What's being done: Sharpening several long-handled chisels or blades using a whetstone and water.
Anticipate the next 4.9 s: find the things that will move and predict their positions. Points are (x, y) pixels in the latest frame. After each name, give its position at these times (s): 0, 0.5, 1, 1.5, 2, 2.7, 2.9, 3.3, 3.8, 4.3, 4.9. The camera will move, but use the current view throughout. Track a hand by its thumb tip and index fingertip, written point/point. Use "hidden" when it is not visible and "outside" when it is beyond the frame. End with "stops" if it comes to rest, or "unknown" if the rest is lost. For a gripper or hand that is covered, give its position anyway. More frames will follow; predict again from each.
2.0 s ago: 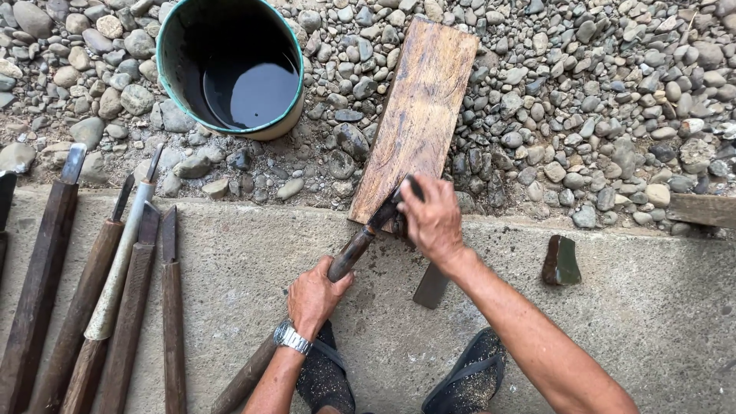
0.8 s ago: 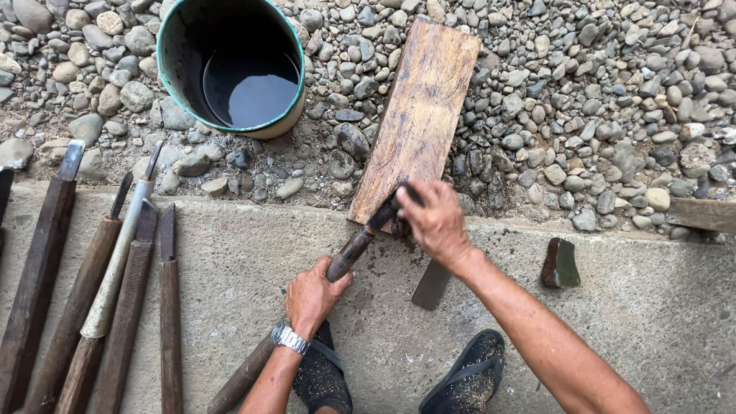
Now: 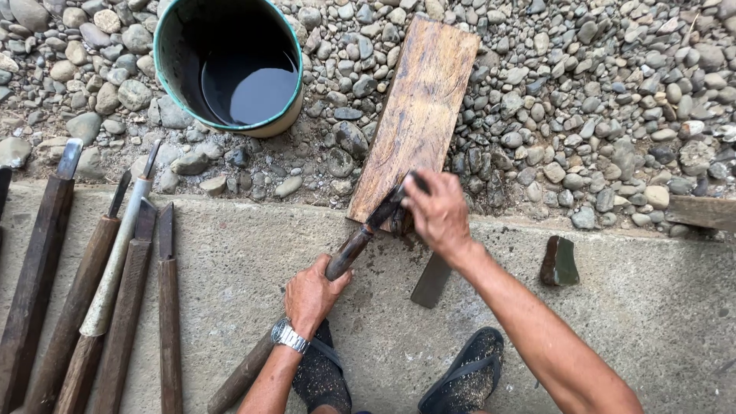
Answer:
small grey whetstone: (415, 192) (409, 198) (406, 203) (407, 200) (401, 205) (402, 201) (413, 187) (402, 207) (399, 208) (406, 203) (396, 210)

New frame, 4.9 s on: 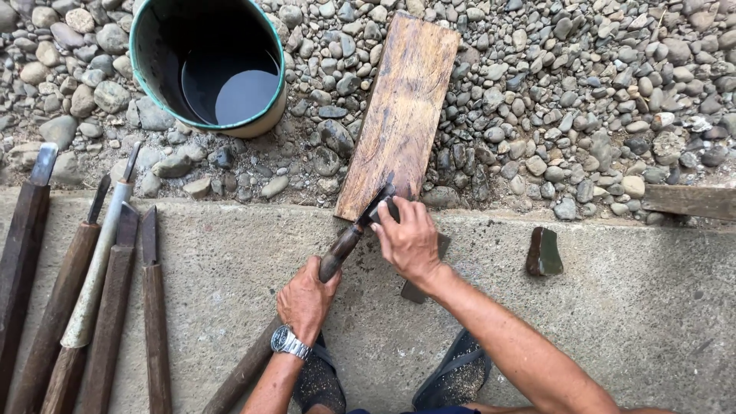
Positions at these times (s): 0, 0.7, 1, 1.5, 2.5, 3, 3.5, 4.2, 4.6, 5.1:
long wooden-handled gouge chisel: (325, 274) (329, 270) (328, 269) (329, 270) (327, 271) (326, 271) (325, 272) (325, 269) (356, 266) (384, 269)
small grey whetstone: (386, 212) (407, 195) (399, 203) (406, 196) (408, 188) (405, 188) (400, 190) (414, 192) (390, 189) (368, 188)
left hand: (338, 269)/(321, 273) (341, 268)/(321, 273) (341, 266)/(322, 272) (341, 267)/(322, 272) (343, 269)/(324, 271) (344, 271)/(325, 270) (343, 272)/(325, 269) (347, 270)/(328, 270) (375, 272)/(358, 273) (392, 281)/(378, 251)
right hand: (384, 212)/(394, 197) (390, 209)/(398, 192) (390, 210)/(397, 191) (391, 208)/(396, 191) (393, 200)/(397, 184) (391, 198)/(396, 184) (387, 198)/(390, 183) (429, 179)/(422, 169) (425, 174)/(417, 168) (466, 139)/(439, 151)

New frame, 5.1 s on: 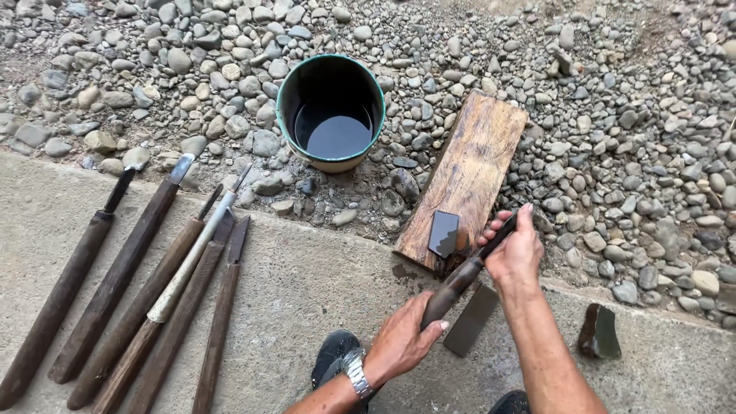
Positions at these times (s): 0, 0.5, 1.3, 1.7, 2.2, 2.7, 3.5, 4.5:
long wooden-handled gouge chisel: (435, 310) (453, 224) (552, 38) (729, 212) (721, 381) (718, 387) (729, 410) (732, 375)
small grey whetstone: (444, 233) (444, 233) (444, 233) (475, 229) (491, 242) (492, 237) stops
left hand: (444, 323)/(432, 292) (473, 227)/(449, 187) (430, 265)/(418, 241) (495, 273)/(473, 227) (484, 268)/(475, 229) (487, 263)/(474, 228) stops
right hand: (531, 207)/(502, 213) (453, 91)/(479, 55) (377, 141)/(384, 138) (478, 165)/(461, 139) (510, 257)/(512, 240) (501, 255)/(498, 245) (503, 258)/(498, 249) (507, 243)/(506, 232)

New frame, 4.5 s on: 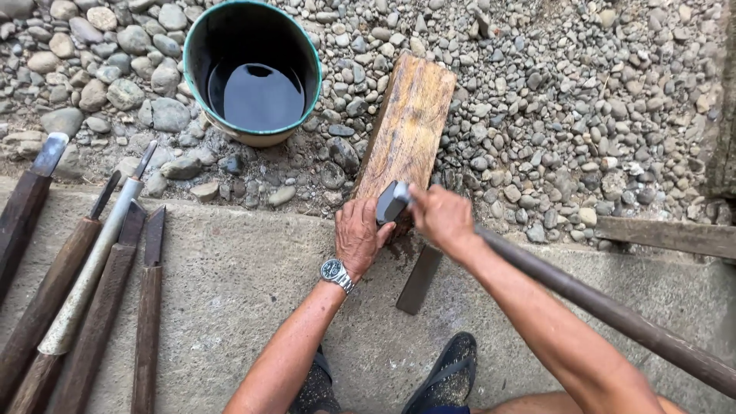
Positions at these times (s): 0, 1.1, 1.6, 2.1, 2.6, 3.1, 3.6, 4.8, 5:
long wooden-handled gouge chisel: (569, 290) (565, 299) (565, 292) (569, 288) (580, 324) (563, 304) (559, 297) (602, 338) (569, 293)
right hand: (404, 208)/(403, 198) (410, 219)/(407, 206) (411, 212)/(406, 201) (410, 211)/(411, 203) (410, 217)/(406, 214) (412, 218)/(410, 206) (410, 207)/(408, 200) (409, 218)/(404, 213) (412, 218)/(410, 207)

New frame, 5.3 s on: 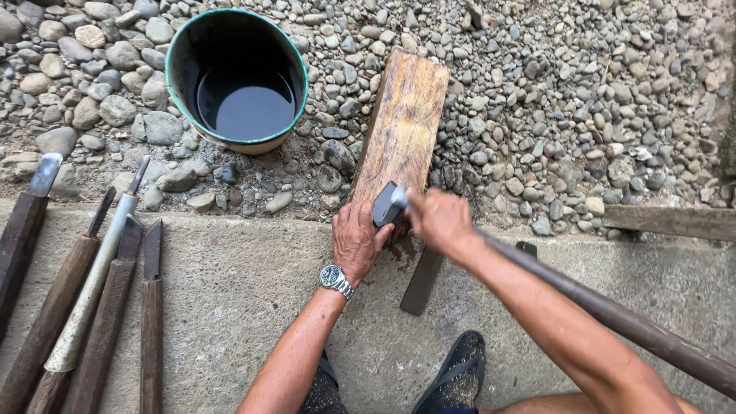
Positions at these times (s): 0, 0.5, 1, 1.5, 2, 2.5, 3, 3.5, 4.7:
long wooden-handled gouge chisel: (569, 290) (568, 281) (566, 281) (560, 285) (563, 296) (560, 291) (552, 284) (603, 330) (508, 287)
right hand: (407, 213)/(402, 197) (404, 201)/(403, 194) (404, 201)/(402, 194) (402, 210)/(400, 201) (397, 212)/(394, 207) (399, 220)/(398, 210) (400, 211)/(400, 204) (397, 215)/(394, 213) (438, 147)/(444, 132)

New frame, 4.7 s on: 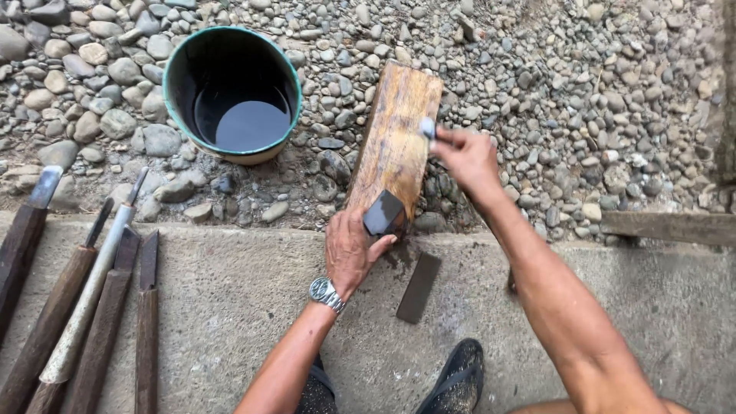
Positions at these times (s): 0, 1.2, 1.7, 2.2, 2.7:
long wooden-handled gouge chisel: (513, 282) (314, 335) (310, 330) (275, 332) (276, 315)
small grey whetstone: (383, 214) (370, 216) (370, 216) (360, 212) (439, 253)
left hand: (393, 238)/(362, 206) (325, 342)/(307, 330) (315, 336)/(301, 326) (293, 335)/(280, 325) (294, 314)/(277, 301)
right hand: (433, 146)/(438, 130) (388, 228)/(371, 229) (382, 225)/(361, 228) (338, 231)/(370, 192) (422, 265)/(449, 236)

